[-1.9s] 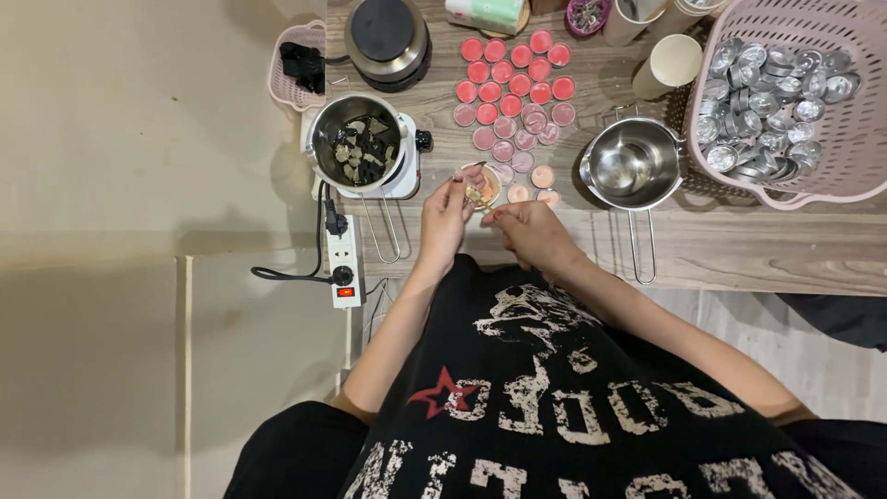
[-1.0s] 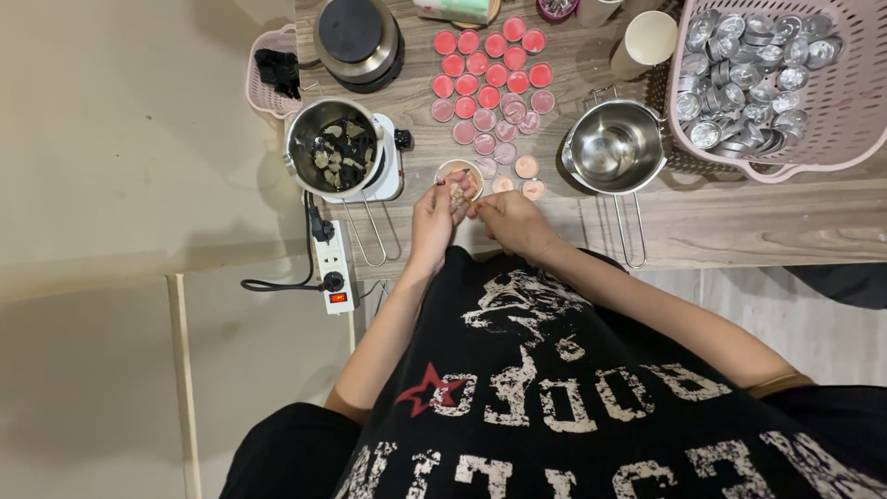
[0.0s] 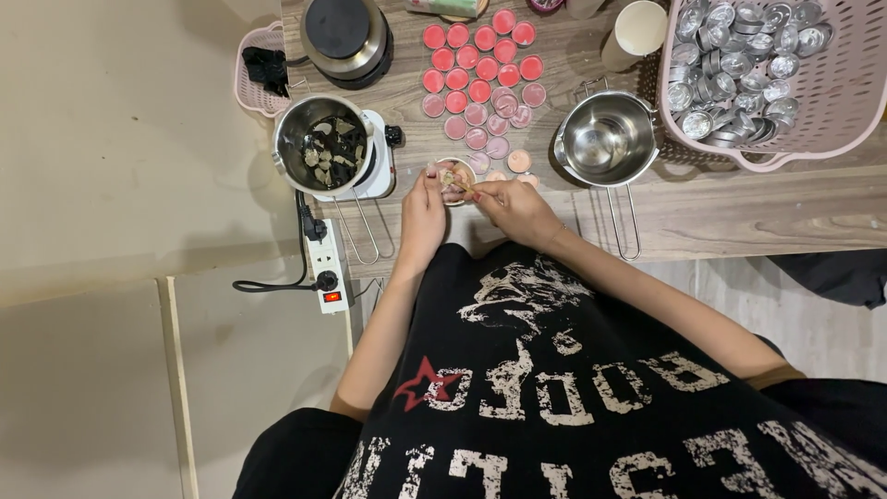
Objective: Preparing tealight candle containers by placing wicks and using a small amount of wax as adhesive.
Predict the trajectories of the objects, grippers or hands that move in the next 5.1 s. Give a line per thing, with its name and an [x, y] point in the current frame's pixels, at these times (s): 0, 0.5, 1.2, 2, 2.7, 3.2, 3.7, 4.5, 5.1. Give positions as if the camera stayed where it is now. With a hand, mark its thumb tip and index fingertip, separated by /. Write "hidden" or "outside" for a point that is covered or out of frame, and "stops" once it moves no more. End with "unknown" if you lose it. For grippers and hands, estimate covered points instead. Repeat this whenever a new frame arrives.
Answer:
small gold spoon: [464, 190] [467, 185] [468, 182] [473, 177] [462, 168] [464, 169] [481, 162] [515, 168] [770, 145]
peach tealight in aluminium cup: [446, 179] [446, 178] [444, 176] [444, 172] [440, 181] [438, 167] [433, 173] [474, 154] [672, 74]
left hand: [433, 172]/[450, 168] [429, 169]/[454, 164] [427, 167]/[451, 164] [438, 171]/[446, 149] [429, 169]/[441, 157] [433, 167]/[438, 146] [421, 170]/[430, 154] [459, 156]/[476, 144] [672, 67]/[675, 76]
right hand: [477, 198]/[467, 197] [480, 195]/[470, 188] [483, 193]/[473, 188] [505, 188]/[486, 175] [481, 181]/[469, 164] [489, 185]/[474, 168] [507, 176]/[493, 165] [532, 186]/[523, 171] [767, 176]/[754, 161]

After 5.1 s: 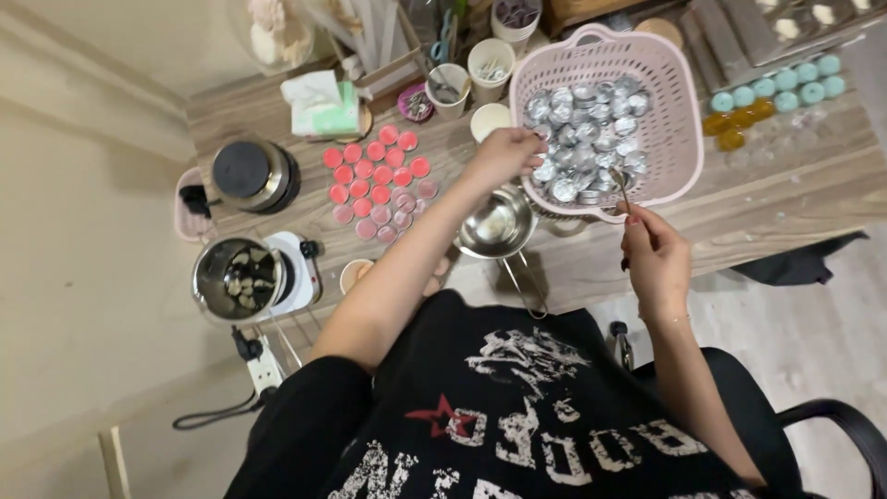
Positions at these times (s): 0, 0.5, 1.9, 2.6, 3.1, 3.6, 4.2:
small gold spoon: [624, 193] [500, 218] [390, 281] [392, 275] [398, 273] [386, 258] [385, 258]
peach tealight in aluminium cup: [428, 241] [429, 245] [368, 273] [378, 268] [385, 266] [368, 249] [363, 257]
left hand: [536, 139]/[544, 143] [429, 256]/[423, 234] [348, 267]/[368, 252] [361, 257]/[385, 249] [373, 261]/[387, 255] [354, 245]/[372, 231] [344, 244]/[369, 230]
right hand: [628, 219]/[618, 206] [515, 232]/[503, 220] [411, 286]/[398, 295] [407, 282]/[401, 293] [407, 279]/[403, 291] [395, 269]/[386, 278] [401, 266]/[392, 261]

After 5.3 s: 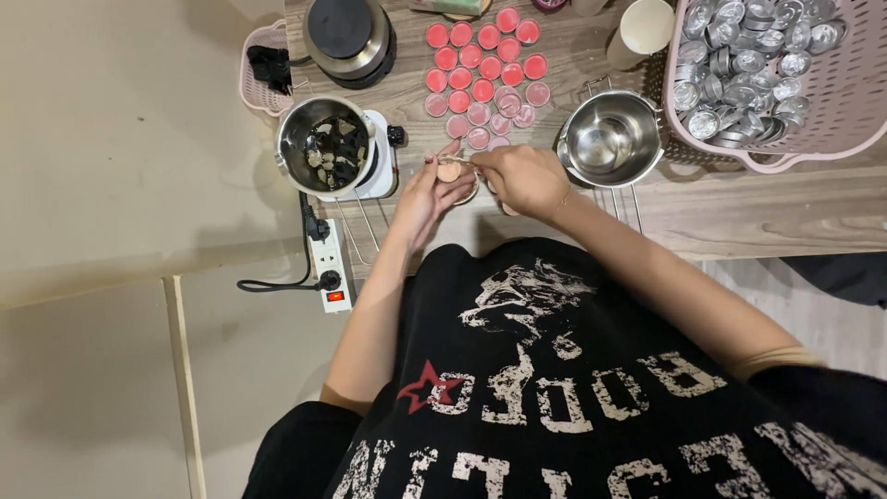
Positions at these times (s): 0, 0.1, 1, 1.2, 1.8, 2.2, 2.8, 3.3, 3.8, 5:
small gold spoon: [460, 159] [459, 158] [459, 147] [457, 147] [467, 170] [483, 178] [472, 188] [472, 178] stops
left hand: [428, 154]/[455, 142] [425, 152]/[453, 144] [434, 158]/[451, 151] [441, 157]/[449, 164] [434, 167]/[434, 143] [452, 189]/[441, 151] [448, 197]/[438, 164] [447, 198]/[443, 166] [448, 199]/[445, 166] [454, 198]/[453, 168]
right hand: [485, 167]/[476, 158] [485, 162]/[473, 154] [489, 145]/[466, 146] [483, 155]/[464, 148] [497, 177]/[481, 162] [503, 183]/[492, 177] [500, 194]/[478, 186] [500, 184]/[478, 177] [495, 182]/[475, 175] [489, 184]/[470, 177]

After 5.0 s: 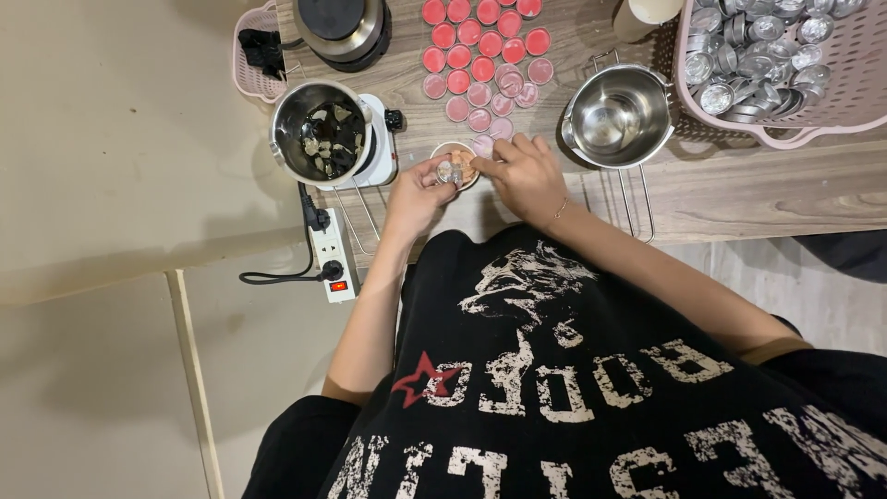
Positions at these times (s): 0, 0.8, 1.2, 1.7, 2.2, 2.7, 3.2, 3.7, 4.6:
small gold spoon: [468, 162] [475, 161] [473, 163] [483, 165] [700, 111] [724, 123] [609, 123] [571, 133] [520, 145]
peach tealight in aluminium cup: [448, 172] [447, 169] [449, 173] [436, 172] [612, 102] hidden hidden hidden hidden
peach tealight in aluminium cup: [535, 172] [535, 172] [535, 172] [535, 172] [535, 172] [535, 172] [535, 163] [535, 152] [487, 171]
left hand: [456, 187]/[454, 156] [454, 186]/[448, 155] [452, 189]/[446, 157] [441, 188]/[437, 155] [603, 88]/[612, 94] [592, 66]/[583, 78] [528, 179]/[520, 156] [525, 147]/[523, 136] [471, 177]/[466, 169]
right hand: [491, 171]/[472, 165] [502, 171]/[482, 162] [497, 172]/[479, 164] [504, 168]/[500, 163] [702, 152]/[688, 139] [734, 152]/[720, 139] [625, 147]/[613, 139] [555, 163]/[557, 143] [497, 163]/[501, 161]

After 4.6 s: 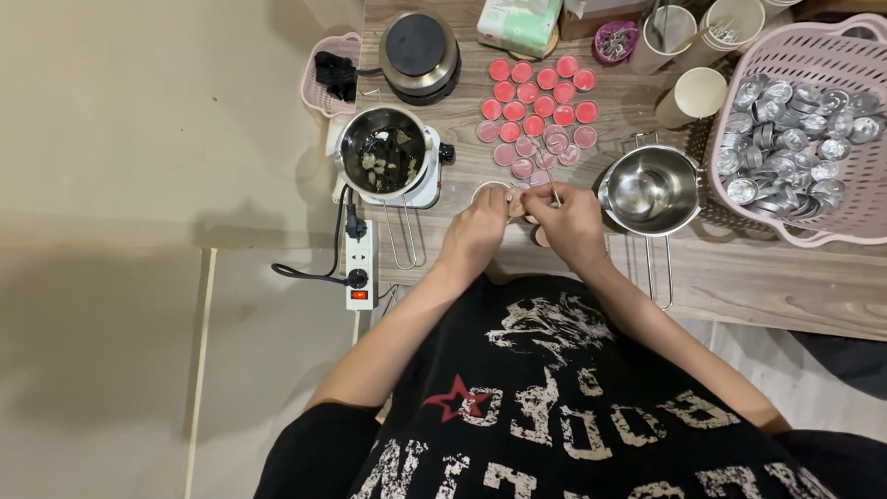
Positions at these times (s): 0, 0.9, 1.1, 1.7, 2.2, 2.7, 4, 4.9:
small gold spoon: [552, 186] [551, 190] [545, 188] [519, 189] [509, 200] [508, 204] [504, 222] [512, 208]
peach tealight in aluminium cup: [516, 204] [514, 206] [507, 204] [488, 193] [497, 189] [495, 194] [487, 204] [477, 198]
left hand: [501, 206]/[498, 198] [485, 192]/[504, 204] [492, 186]/[511, 197] [470, 190]/[489, 185] [479, 190]/[499, 183] [483, 190]/[495, 176] [472, 195]/[491, 205] [461, 190]/[482, 194]
right hand: [528, 198]/[531, 197] [530, 196]/[528, 191] [520, 198]/[517, 187] [534, 210]/[533, 207] [527, 224]/[527, 220] [529, 234]/[530, 229] [522, 229]/[509, 236] [534, 223]/[522, 229]

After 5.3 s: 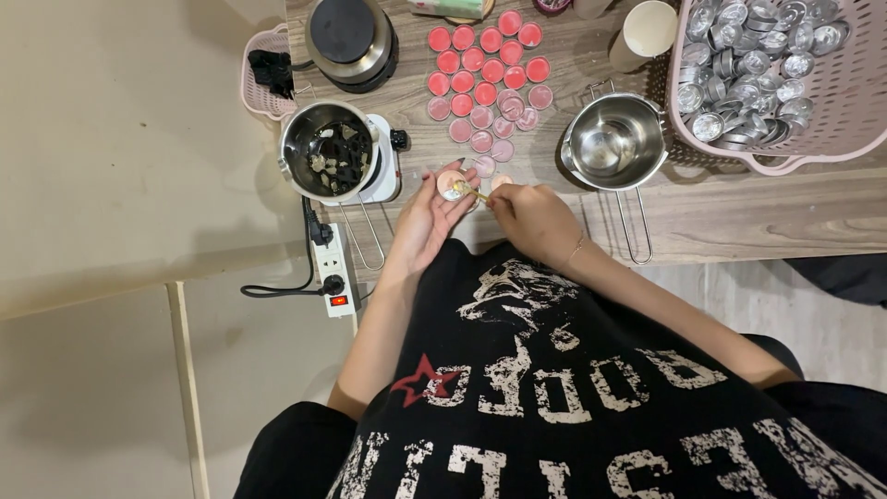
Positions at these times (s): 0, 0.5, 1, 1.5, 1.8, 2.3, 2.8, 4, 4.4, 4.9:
small gold spoon: [471, 191] [473, 189] [473, 181] [471, 181] [474, 178] [477, 181] [478, 177] [478, 189] [549, 177] [750, 145]
peach tealight in aluminium cup: [452, 184] [459, 186] [467, 183] [458, 183] [459, 183] [462, 187] [457, 184] [455, 189] [487, 148] hidden
left hand: [429, 175]/[460, 164] [441, 177]/[465, 163] [451, 179]/[466, 163] [438, 174]/[460, 163] [440, 169]/[463, 158] [447, 174]/[471, 176] [453, 175]/[464, 169] [444, 178]/[457, 167] [474, 142]/[482, 129] [662, 74]/[657, 49]
right hand: [492, 203]/[491, 205] [487, 201]/[496, 204] [498, 203]/[497, 196] [490, 193]/[497, 195] [486, 190]/[494, 190] [489, 187]/[497, 189] [494, 188]/[496, 189] [490, 198]/[490, 189] [567, 196]/[560, 188] [765, 173]/[753, 166]

